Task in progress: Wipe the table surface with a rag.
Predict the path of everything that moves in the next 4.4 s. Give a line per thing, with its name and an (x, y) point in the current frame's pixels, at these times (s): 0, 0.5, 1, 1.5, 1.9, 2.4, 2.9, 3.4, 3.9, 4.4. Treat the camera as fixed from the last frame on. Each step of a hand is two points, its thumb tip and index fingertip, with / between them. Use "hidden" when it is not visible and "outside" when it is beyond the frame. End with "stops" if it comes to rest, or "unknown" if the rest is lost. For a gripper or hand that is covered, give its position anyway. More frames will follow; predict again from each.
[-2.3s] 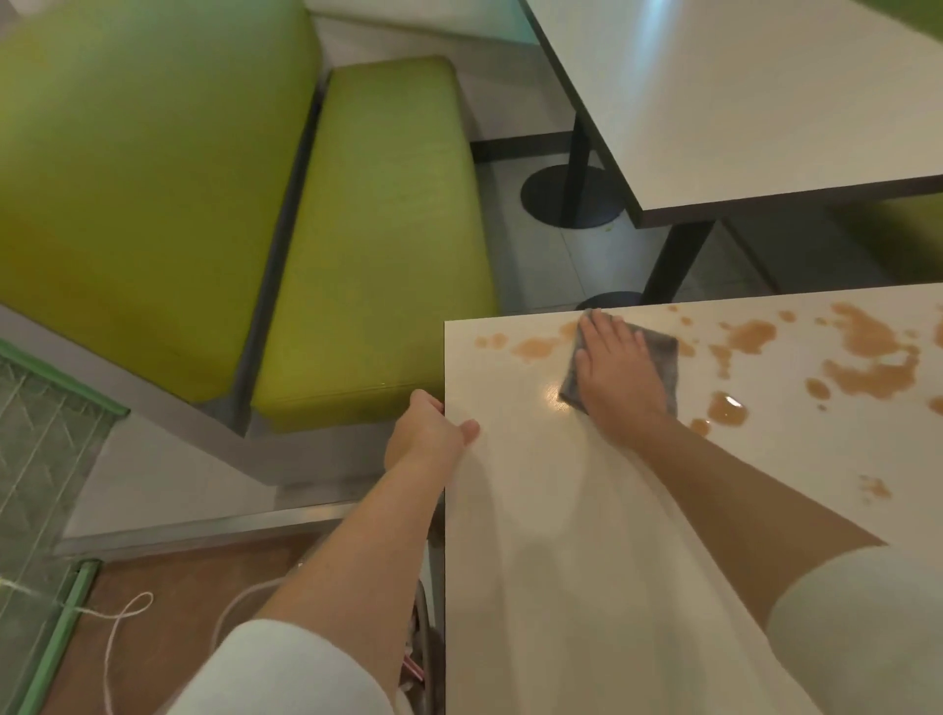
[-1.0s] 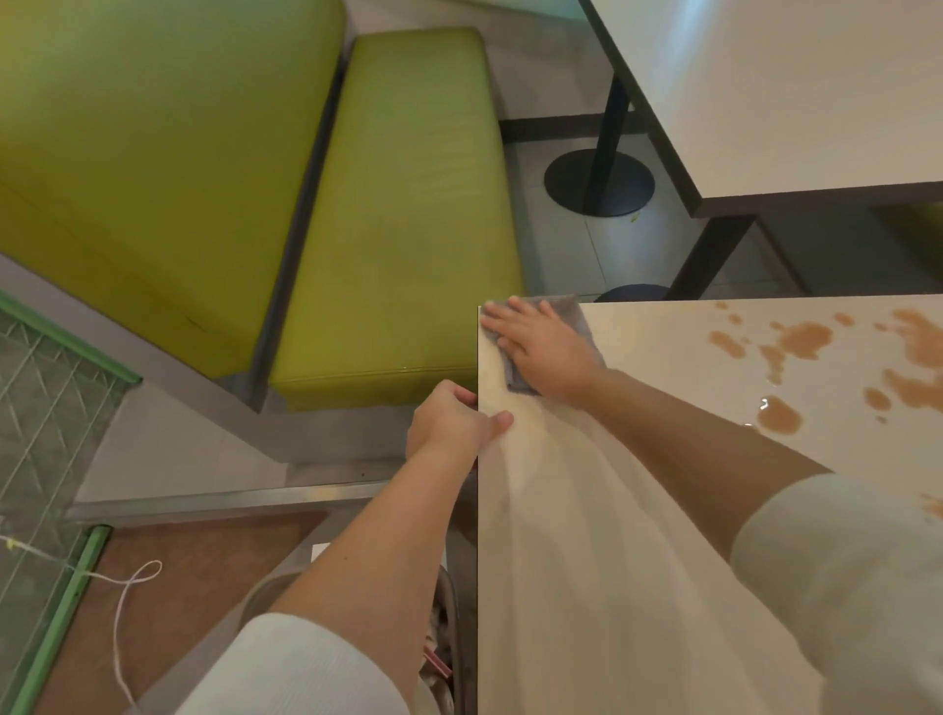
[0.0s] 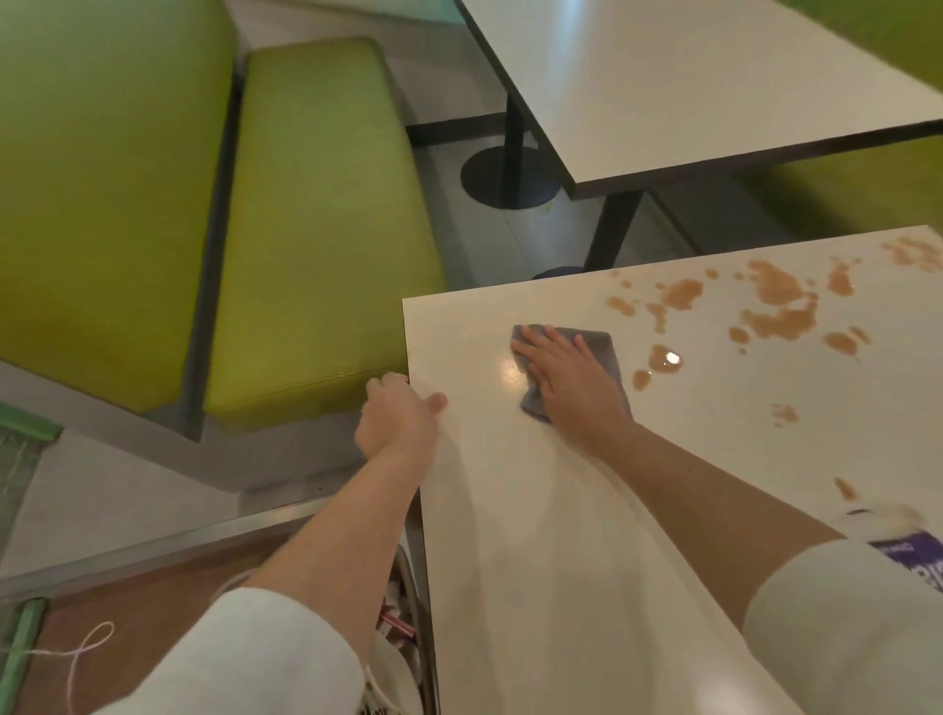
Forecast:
gray rag: (570, 374) (659, 427) (691, 456) (757, 450) (813, 421) (754, 387) (693, 423) (730, 424) (709, 389) (686, 321)
left hand: (438, 391)/(406, 382) (530, 389)/(532, 392) (614, 456)/(601, 409) (671, 497)/(627, 453) (658, 499)/(618, 453) (654, 501)/(619, 456) (656, 502)/(619, 457) (657, 501)/(625, 455) (590, 374)/(595, 340) (591, 366)/(582, 321)
right hand: (537, 369)/(516, 341) (622, 407)/(614, 366) (650, 449)/(617, 411) (721, 441)/(683, 406) (767, 416)/(742, 373) (723, 370)/(707, 333) (657, 422)/(623, 394) (694, 427)/(647, 395) (667, 384)/(637, 352) (655, 309)/(632, 282)

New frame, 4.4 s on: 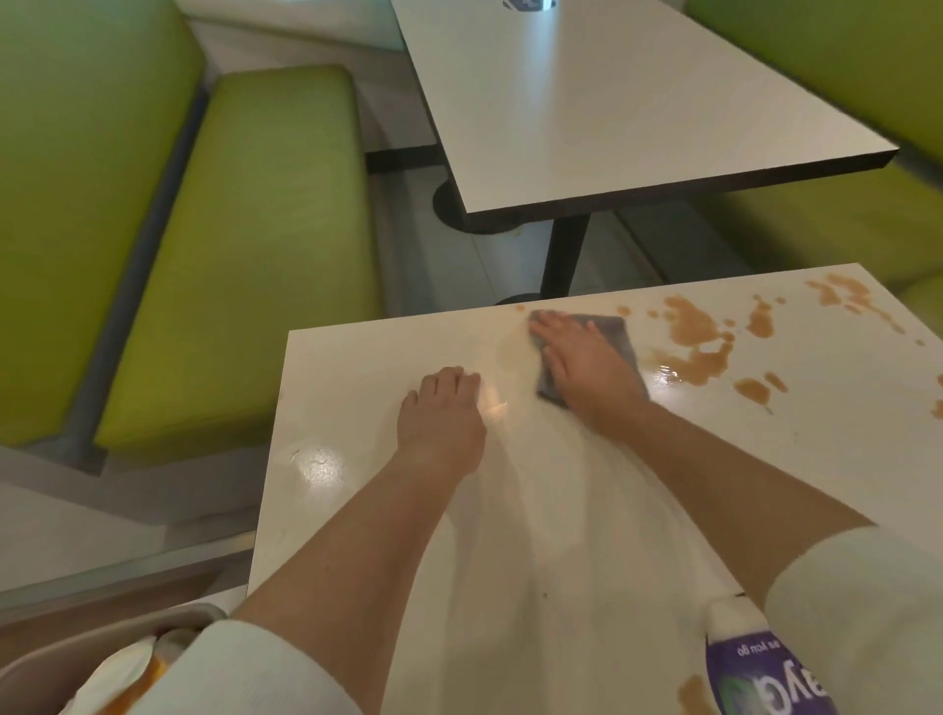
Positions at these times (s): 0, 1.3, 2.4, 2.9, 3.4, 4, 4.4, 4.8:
gray rag: (586, 361) (574, 389) (613, 334) (683, 395) (703, 436) (777, 403) (790, 414) (789, 407)
left hand: (474, 410)/(471, 360) (471, 410)/(470, 359) (473, 415)/(471, 362) (543, 412)/(540, 377) (643, 451)/(596, 395) (637, 448)/(597, 388) (629, 447)/(592, 388) (616, 451)/(592, 385)
right hand: (553, 348)/(533, 318) (565, 385)/(552, 384) (589, 328)/(584, 295) (649, 385)/(648, 349) (670, 423)/(667, 415) (758, 384)/(747, 377) (769, 397)/(759, 386) (768, 391)/(753, 369)

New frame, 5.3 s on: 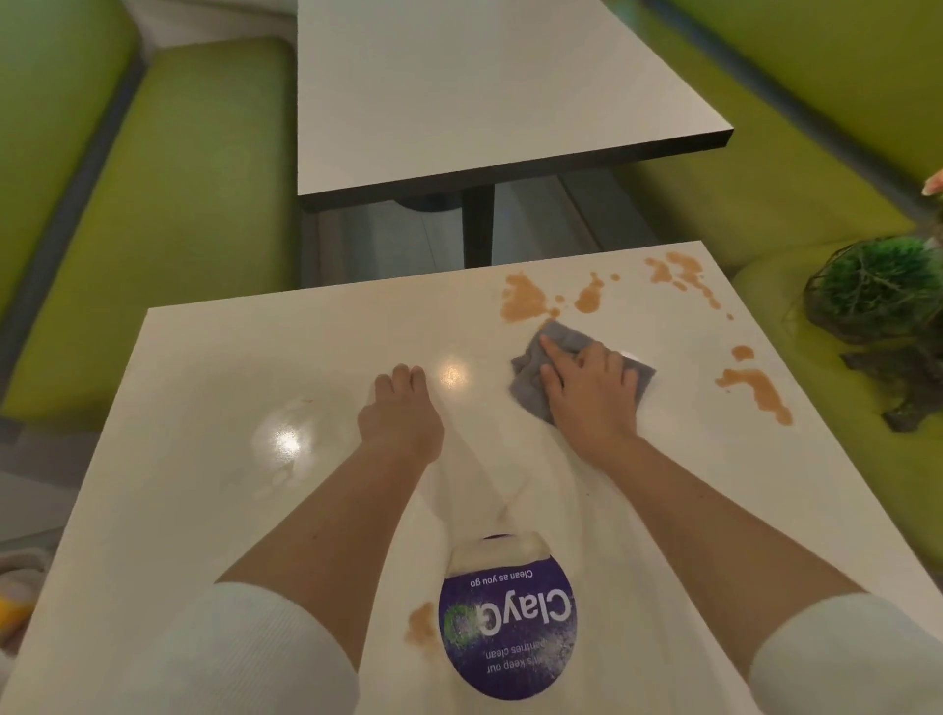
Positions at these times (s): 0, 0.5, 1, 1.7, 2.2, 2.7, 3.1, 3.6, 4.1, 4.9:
gray rag: (581, 377) (557, 389) (584, 369) (552, 438) (541, 485) (656, 488) (638, 589) (597, 661) outside (487, 664)
left hand: (423, 416)/(407, 360) (445, 374)/(422, 353) (488, 374)/(459, 327) (468, 374)/(455, 336) (504, 567)/(434, 510) (495, 560)/(435, 510) (459, 591)/(449, 605) (360, 690)/(320, 614) stops
right hand: (550, 363)/(548, 335) (523, 381)/(520, 345) (559, 358)/(543, 337) (516, 426)/(509, 393) (503, 496)/(489, 461) (616, 475)/(616, 440) (602, 577)/(594, 527) (562, 664)/(556, 601) outside/(482, 659) (457, 674)/(449, 610)

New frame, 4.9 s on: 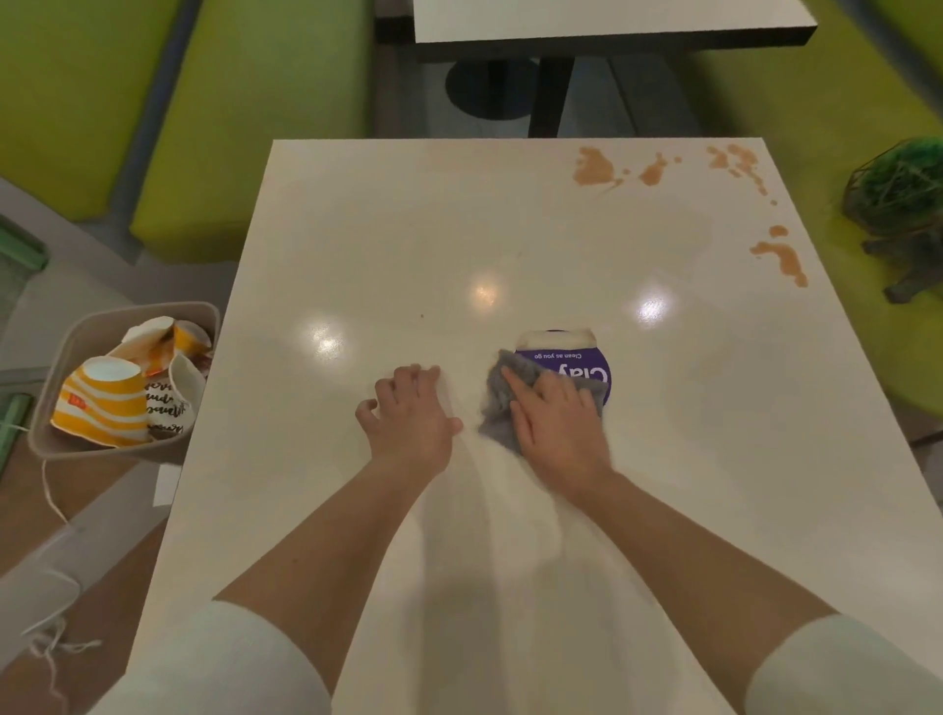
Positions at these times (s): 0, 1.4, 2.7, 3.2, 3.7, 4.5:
gray rag: (541, 404) (530, 427) (549, 411) (551, 378) (638, 413) (801, 360)
left hand: (452, 407)/(426, 357) (450, 407)/(425, 357) (451, 405)/(426, 356) (451, 407)/(427, 357) (483, 404)/(475, 377) (673, 346)/(679, 343)
right hand: (521, 402)/(514, 373) (495, 434)/(490, 394) (526, 399)/(522, 405) (525, 369)/(523, 342) (609, 391)/(620, 358) (774, 353)/(760, 318)

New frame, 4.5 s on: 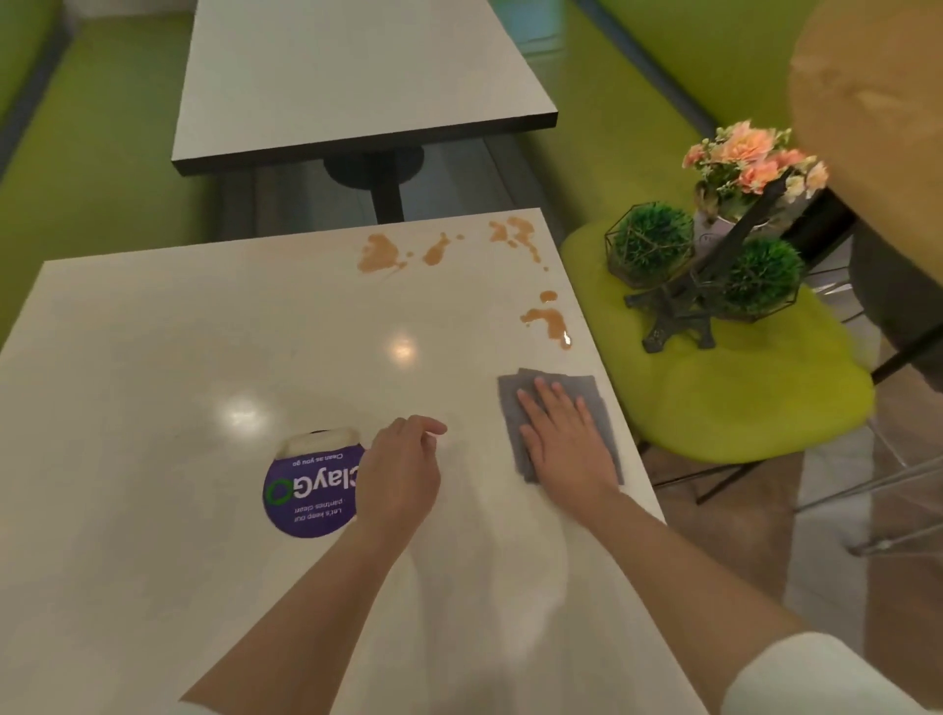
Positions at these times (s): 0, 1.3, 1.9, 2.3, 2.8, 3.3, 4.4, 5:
gray rag: (558, 426) (578, 383) (542, 374) (533, 349) (566, 322) (564, 317) (569, 330) (513, 309)
left hand: (425, 434)/(438, 427) (475, 372)/(482, 395) (460, 338)/(458, 312) (465, 337)/(439, 305) (464, 336)/(440, 306) (463, 336)/(439, 304) (460, 335)/(441, 308) (456, 334)/(437, 324)
right hand: (528, 425)/(525, 387) (558, 384)/(555, 356) (527, 379)/(519, 355) (525, 377)/(505, 337) (561, 338)/(545, 304) (549, 320)/(542, 287) (547, 326)/(550, 302) (499, 311)/(484, 289)

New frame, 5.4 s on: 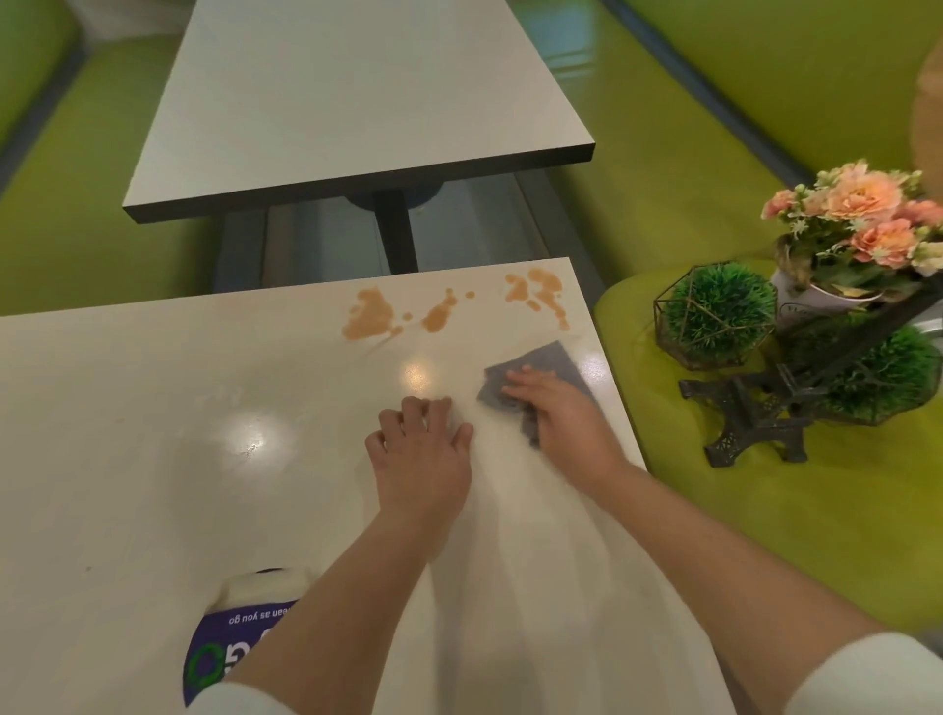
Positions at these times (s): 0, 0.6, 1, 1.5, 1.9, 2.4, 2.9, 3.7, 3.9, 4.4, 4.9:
gray rag: (538, 392) (546, 384) (552, 367) (543, 348) (531, 311) (556, 301) (539, 282) (511, 287) (504, 295) (486, 286) (521, 320)
left hand: (460, 428)/(435, 411) (460, 421)/(435, 405) (451, 364)/(445, 371) (440, 365)/(446, 355) (440, 361)/(448, 352) (436, 364)/(444, 358) (437, 363)/(444, 358) (437, 364)/(444, 358) (437, 364)/(446, 355) (434, 370)/(445, 356) (429, 374)/(445, 355)
right hand: (535, 409)/(509, 387) (526, 395)/(505, 369) (534, 374)/(518, 341) (527, 353)/(507, 320) (514, 318)/(495, 289) (531, 299)/(525, 269) (531, 273)/(527, 263) (489, 278)/(482, 287) (491, 291)/(488, 293) (458, 278)/(446, 268) (505, 316)/(494, 293)

